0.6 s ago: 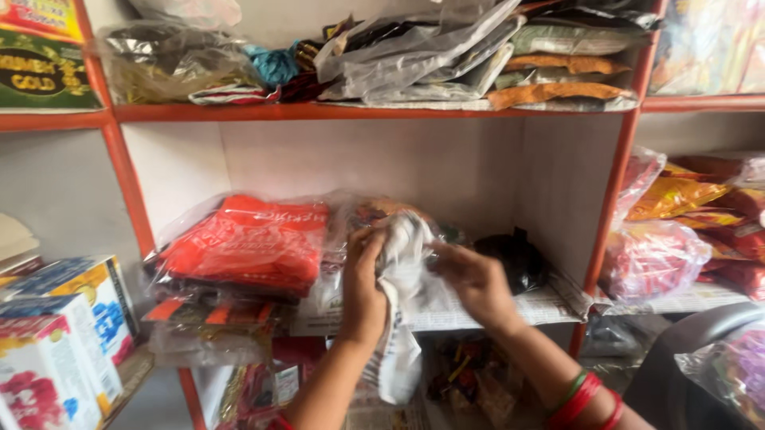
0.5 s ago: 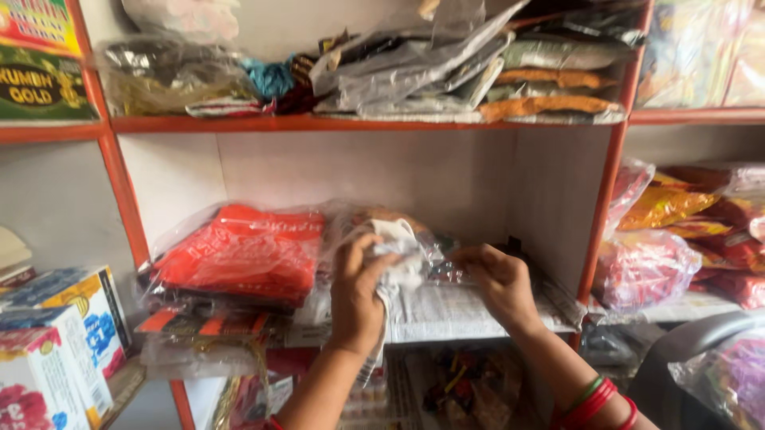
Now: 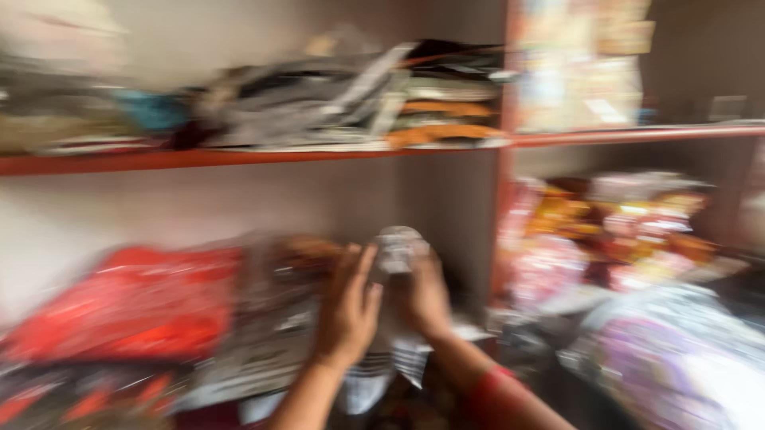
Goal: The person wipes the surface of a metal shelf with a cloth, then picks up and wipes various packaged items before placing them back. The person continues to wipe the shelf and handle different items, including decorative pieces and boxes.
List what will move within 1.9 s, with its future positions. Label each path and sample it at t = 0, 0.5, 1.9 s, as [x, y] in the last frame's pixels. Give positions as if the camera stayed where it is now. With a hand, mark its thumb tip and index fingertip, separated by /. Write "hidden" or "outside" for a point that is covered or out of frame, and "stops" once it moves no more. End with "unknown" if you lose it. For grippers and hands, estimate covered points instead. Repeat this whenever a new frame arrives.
white striped cloth: [392, 311] [374, 311] [374, 311]
clear bag of purple packets: [672, 368] [672, 368] [740, 352]
left hand: [375, 287]/[368, 251] [474, 288]/[468, 241] [641, 311]/[645, 304]
right hand: [406, 284]/[406, 267] [532, 279]/[524, 258] [718, 323]/[746, 349]

